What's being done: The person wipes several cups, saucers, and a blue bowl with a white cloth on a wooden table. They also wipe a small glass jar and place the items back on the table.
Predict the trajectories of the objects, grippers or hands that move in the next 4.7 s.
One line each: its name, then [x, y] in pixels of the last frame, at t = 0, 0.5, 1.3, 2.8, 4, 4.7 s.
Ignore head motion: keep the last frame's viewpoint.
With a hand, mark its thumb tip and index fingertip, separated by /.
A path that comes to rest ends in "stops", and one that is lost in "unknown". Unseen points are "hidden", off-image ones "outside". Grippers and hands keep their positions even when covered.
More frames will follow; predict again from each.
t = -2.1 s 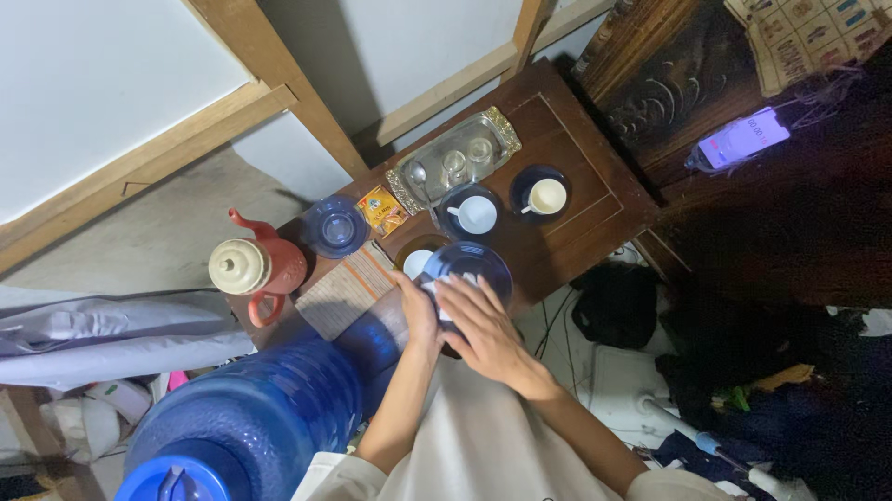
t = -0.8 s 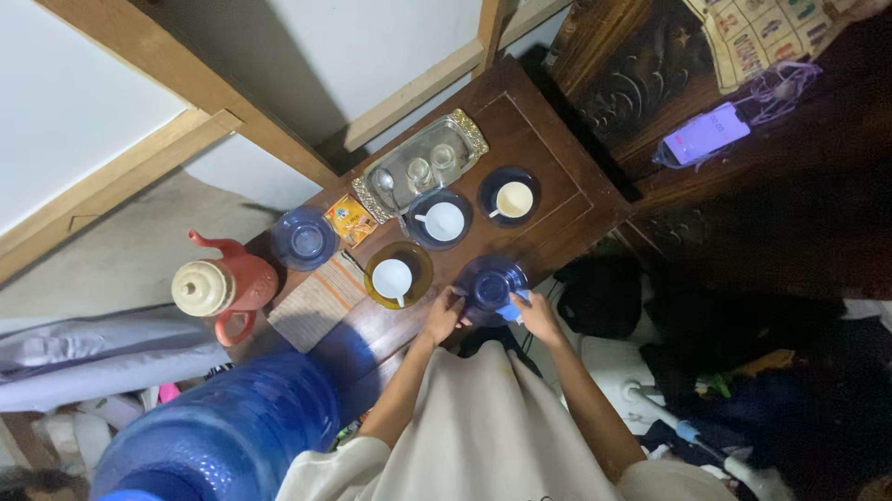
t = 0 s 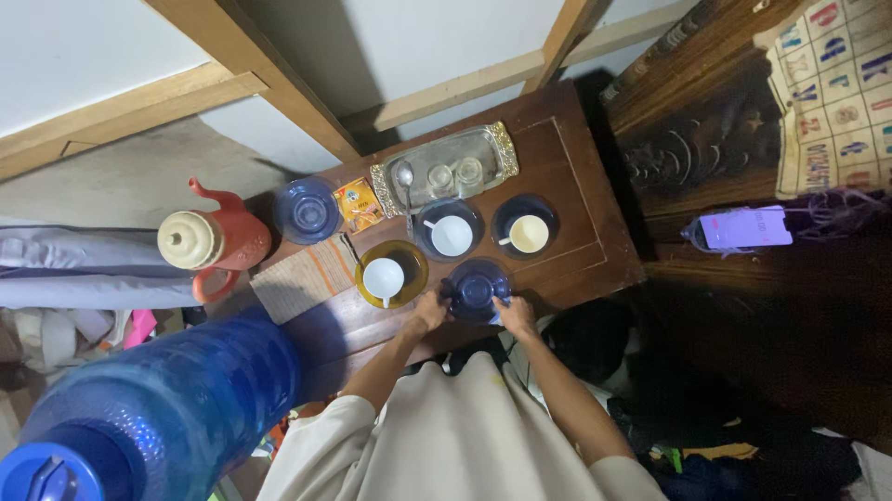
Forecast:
white cloth: [499, 310] [520, 308] [485, 174] [480, 343] [399, 327] [422, 329]
small clear glass with yellow mark: [470, 173] [470, 173] [475, 158] [442, 364] [397, 349] [391, 342]
left hand: [452, 297]/[452, 283] [437, 286]/[437, 286] [450, 202]/[442, 162] [434, 364]/[432, 330] [408, 338]/[405, 304] [393, 334]/[392, 299]
right hand: [488, 290]/[501, 296] [520, 285]/[516, 292] [473, 181]/[487, 156] [484, 343]/[488, 330] [416, 348]/[403, 326] [422, 353]/[425, 318]

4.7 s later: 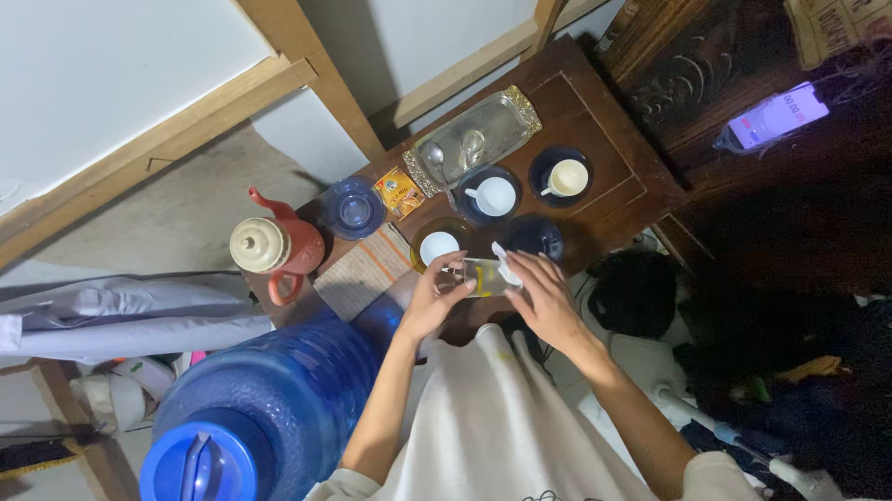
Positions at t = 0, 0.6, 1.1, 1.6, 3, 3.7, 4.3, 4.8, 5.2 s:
white cloth: [506, 267] [497, 268] [496, 271] [500, 250] [520, 267] [526, 276] [538, 277] [563, 275] [555, 287]
small clear glass with yellow mark: [484, 277] [479, 280] [479, 276] [477, 274] [495, 269] [496, 269] [510, 277] [520, 284] [521, 289]
left hand: [473, 284]/[465, 253] [456, 267]/[456, 267] [451, 264]/[458, 275] [448, 271]/[452, 282] [484, 295]/[476, 266] [482, 298]/[471, 259] [497, 306]/[487, 259] [502, 311]/[496, 264] [502, 314]/[499, 268]
right hand: [508, 292]/[508, 255] [494, 300]/[502, 258] [495, 304]/[500, 264] [497, 275]/[507, 244] [525, 286]/[518, 258] [544, 289]/[524, 267] [576, 282]/[534, 265] [598, 287]/[559, 265] [566, 295]/[555, 285]

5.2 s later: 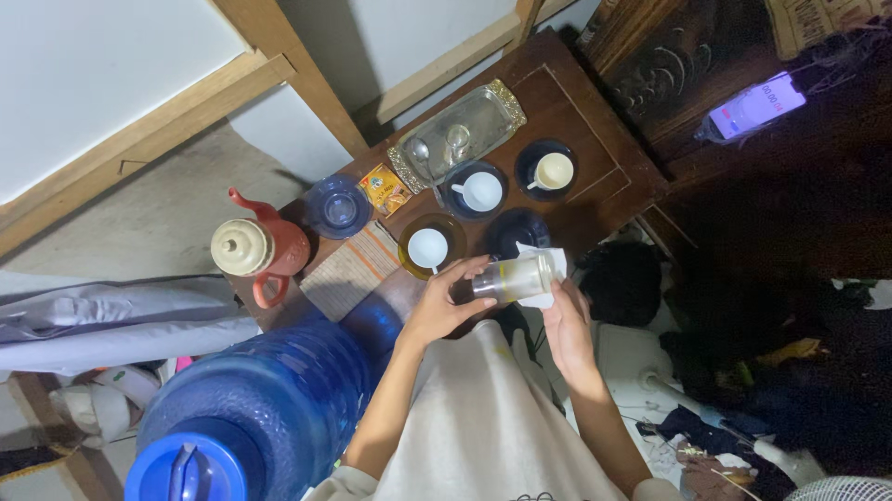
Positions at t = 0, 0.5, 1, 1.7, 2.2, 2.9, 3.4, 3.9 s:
white cloth: [545, 276] [530, 267] [480, 287] [502, 278] [480, 291] [507, 265] [505, 274] [492, 280]
small clear glass with yellow mark: [511, 278] [500, 285] [473, 296] [444, 283] [463, 310] [483, 263] [490, 275] [486, 275]
left hand: [493, 305]/[488, 259] [471, 276]/[481, 260] [450, 262]/[466, 262] [430, 253]/[430, 232] [461, 268]/[470, 246] [464, 288]/[461, 247] [474, 301]/[470, 259] [468, 297]/[464, 257]
right hand: [556, 283]/[544, 273] [538, 285]/[539, 262] [494, 309]/[485, 280] [513, 290]/[512, 273] [486, 300]/[489, 285] [519, 280]/[511, 271] [558, 262]/[505, 262] [521, 285]/[498, 277]

